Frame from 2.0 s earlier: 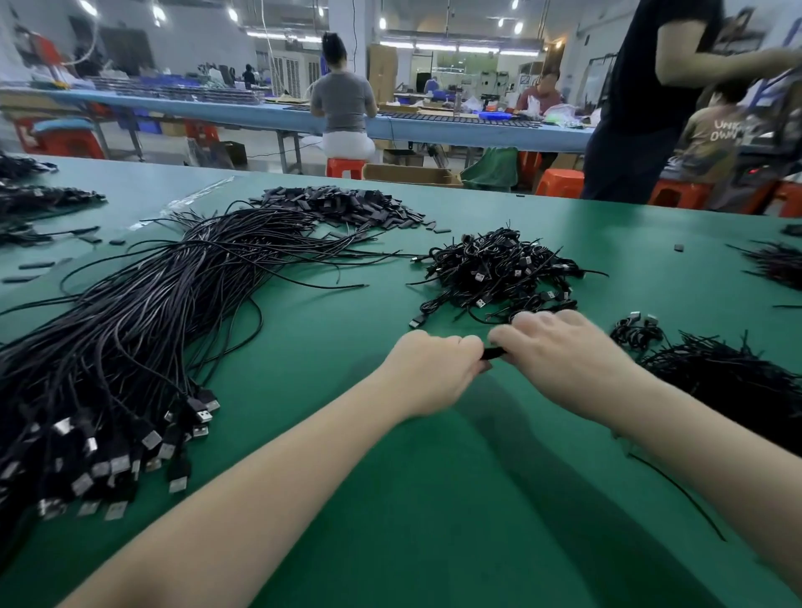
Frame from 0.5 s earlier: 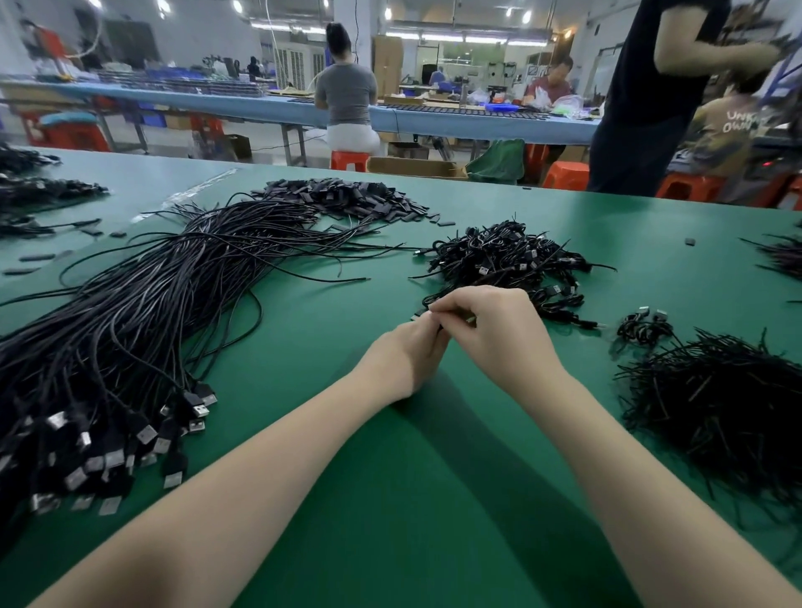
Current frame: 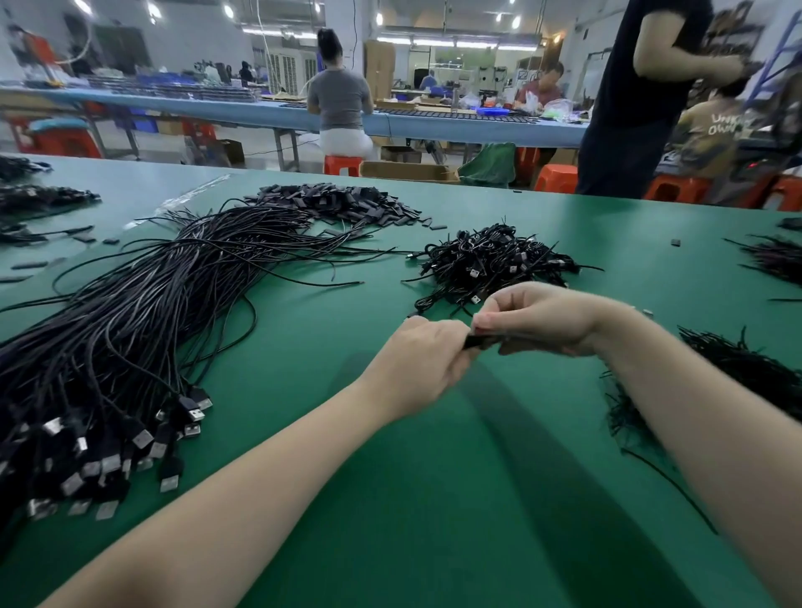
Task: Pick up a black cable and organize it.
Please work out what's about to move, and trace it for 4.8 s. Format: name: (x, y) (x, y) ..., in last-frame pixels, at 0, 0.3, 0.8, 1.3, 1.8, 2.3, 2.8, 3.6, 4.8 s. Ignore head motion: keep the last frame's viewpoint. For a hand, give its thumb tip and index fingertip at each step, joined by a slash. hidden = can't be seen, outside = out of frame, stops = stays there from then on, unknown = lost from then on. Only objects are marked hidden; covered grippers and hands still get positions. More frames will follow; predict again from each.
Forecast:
black USB cable: (474, 340) (430, 308) (435, 317) (435, 320) (422, 313) (438, 314) (437, 299) (444, 306) (444, 324)
black twist tie: (475, 331) (443, 309) (442, 323) (439, 326) (434, 316) (443, 300) (446, 291) (449, 288) hidden
left hand: (471, 339)/(455, 349) (436, 310)/(439, 318) (437, 313)/(438, 322) (433, 312)/(434, 326) (428, 295)/(427, 344) (410, 307)/(449, 290) (445, 276)/(428, 282) (446, 276)/(453, 294) (405, 292)/(396, 340)
right hand: (473, 324)/(480, 333) (441, 310)/(442, 319) (439, 325)/(436, 330) (440, 327)/(440, 337) (445, 325)/(446, 326) (453, 304)/(446, 305) (466, 290)/(465, 296) (474, 284)/(469, 289) (455, 313)/(452, 320)

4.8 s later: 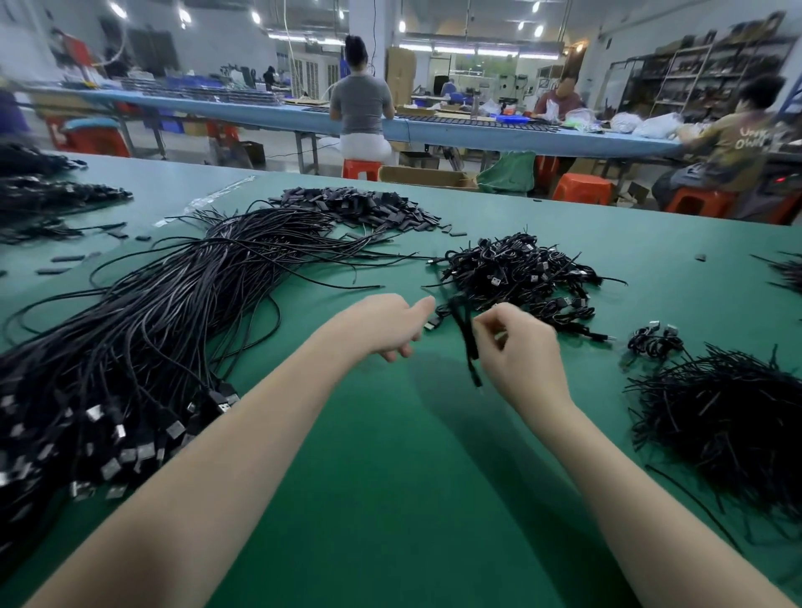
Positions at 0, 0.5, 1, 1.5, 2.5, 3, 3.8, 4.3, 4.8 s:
black USB cable: hidden hidden hidden (215, 167) (583, 398) (573, 384) (434, 273) (450, 263) (453, 294)
left hand: (429, 298)/(417, 345) (208, 307)/(183, 291) (205, 300)/(169, 310) (183, 134)/(169, 139) (444, 257)/(397, 292) (409, 217)/(436, 222) (415, 169)/(480, 191) (446, 214)/(491, 235) (464, 250)/(499, 280)
right hand: (478, 321)/(475, 327) (460, 355)/(477, 321) (446, 366)/(439, 357) (448, 366)/(438, 360) (542, 238)/(531, 270) (494, 289)/(486, 318) (459, 336)/(441, 367) (467, 295)/(443, 302) (479, 278)/(470, 306)

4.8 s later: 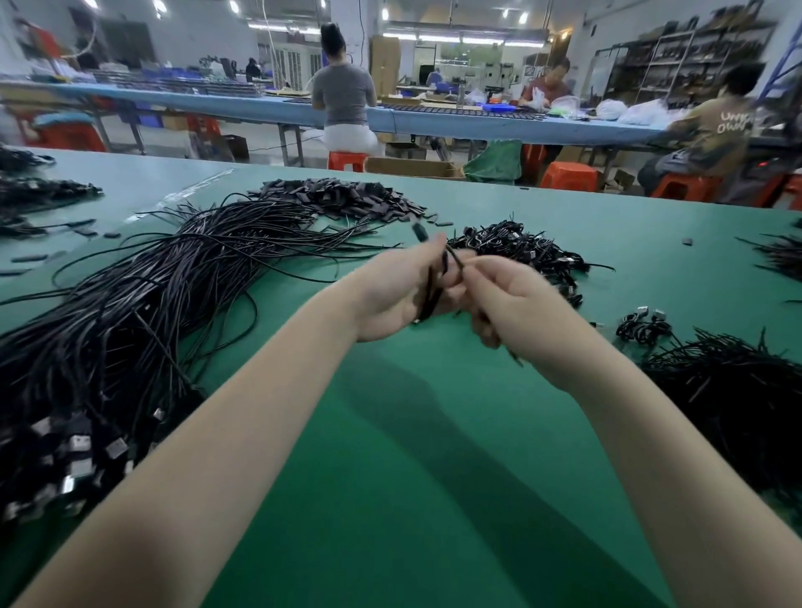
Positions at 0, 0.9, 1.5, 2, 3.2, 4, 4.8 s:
black USB cable: (435, 283) (440, 304) (450, 293) (488, 310) (452, 321) (444, 307) (502, 310)
black twist tie: hidden hidden hidden hidden hidden (511, 290) (497, 302)
left hand: (445, 236)/(483, 268) (456, 257)/(472, 299) (459, 258)/(476, 279) (454, 278)/(456, 280) (456, 327)/(436, 352) (457, 302)/(445, 322) (492, 316)/(476, 325)
right hand: (461, 266)/(452, 296) (446, 298)/(443, 316) (426, 303)/(445, 319) (484, 321)/(489, 342) (636, 388)/(628, 394) (517, 294)/(518, 292) (501, 302)/(506, 301)

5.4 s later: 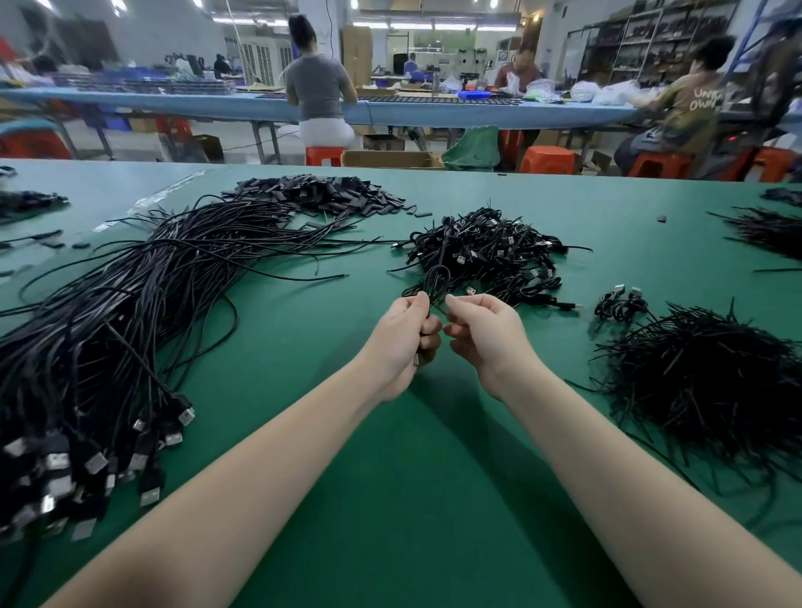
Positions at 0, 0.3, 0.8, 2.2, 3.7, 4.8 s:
black USB cable: (429, 296) (427, 300) (430, 302) (424, 260) (483, 199) hidden
black twist tie: (440, 308) (432, 311) (434, 314) (432, 260) hidden hidden
left hand: (426, 293)/(429, 308) (422, 293)/(427, 309) (424, 297)/(427, 314) (422, 276)/(422, 278) (375, 248)/(390, 240) (121, 154)/(117, 163)
right hand: (444, 298)/(453, 305) (431, 308)/(433, 316) (437, 317)/(437, 322) (445, 266)/(443, 266) (500, 194)/(496, 191) (434, 349)/(428, 336)

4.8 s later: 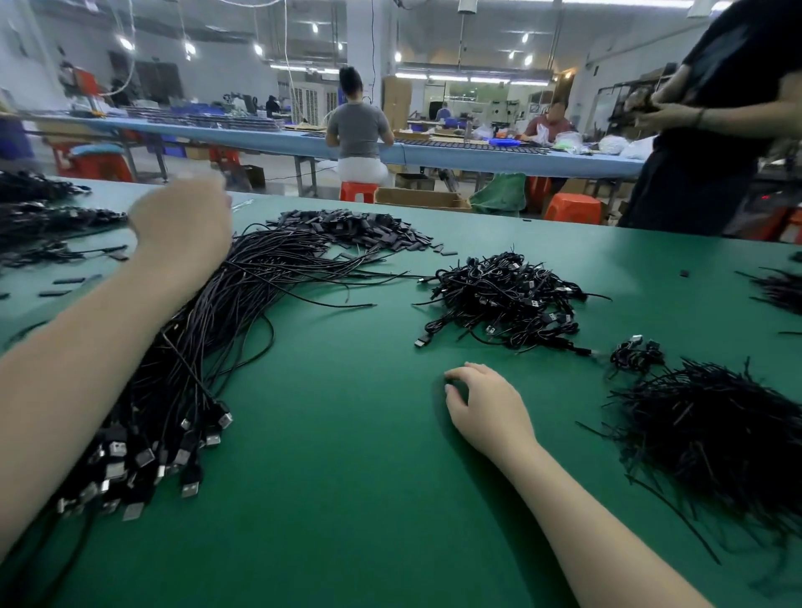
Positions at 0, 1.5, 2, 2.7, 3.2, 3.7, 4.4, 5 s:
black USB cable: (233, 244) (531, 327) (562, 351) (447, 320) (421, 289) (402, 327) (434, 275) (438, 272)
left hand: (205, 192)/(199, 199) (393, 280)/(400, 274) (443, 236)/(474, 265) (418, 219)/(452, 239) (439, 259)/(456, 294) (443, 299)/(446, 350) (432, 222)/(477, 250) (418, 212)/(426, 237)
right hand: (452, 381)/(447, 369) (534, 333)/(532, 340) (431, 277)/(417, 313) (434, 286)/(418, 313) (457, 256)/(443, 292) (466, 266)/(484, 308) (448, 242)/(436, 275) (453, 267)/(433, 277)

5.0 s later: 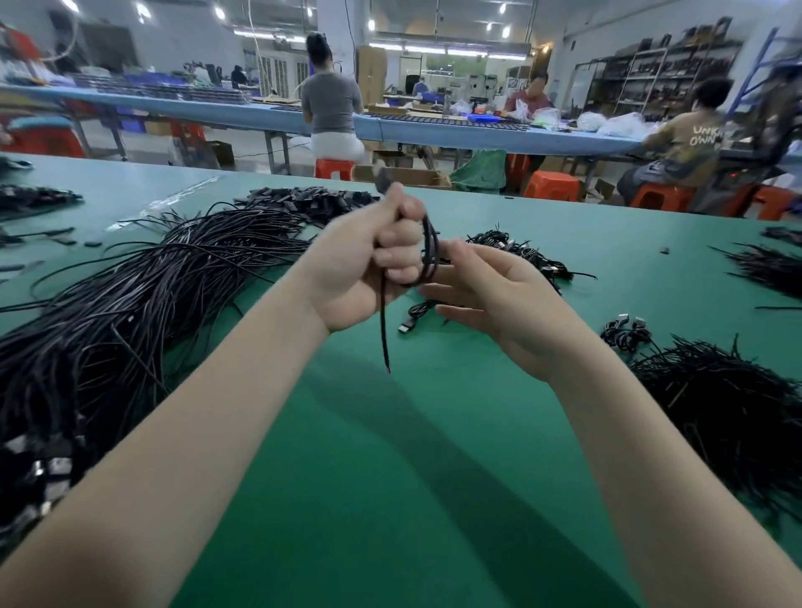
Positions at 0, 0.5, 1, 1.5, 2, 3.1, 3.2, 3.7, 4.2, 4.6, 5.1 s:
black USB cable: (426, 252) (442, 277) (450, 296) (482, 333) (458, 343) (437, 291) (435, 290) (468, 324) (438, 257) (438, 261) (442, 270)
black twist tie: hidden hidden hidden hidden hidden (448, 273) (444, 271) (457, 302) (445, 263) (441, 269) (445, 277)
left hand: (402, 184)/(412, 212) (432, 223)/(445, 249) (432, 266)/(409, 208) (464, 334)/(460, 334) (453, 341)/(446, 361) (438, 284)/(433, 308) (437, 295)/(431, 313) (462, 323)/(444, 323) (434, 258)/(445, 276) (434, 260)/(449, 267) (436, 269)/(444, 290)
right hand: (443, 246)/(420, 258) (405, 282)/(427, 275) (447, 301)/(459, 325) (477, 338)/(497, 339) (496, 340)/(494, 289) (448, 280)/(448, 274) (444, 276)/(444, 271) (458, 292)/(468, 297) (451, 265)/(465, 274) (443, 269)/(440, 274) (452, 278)/(446, 281)

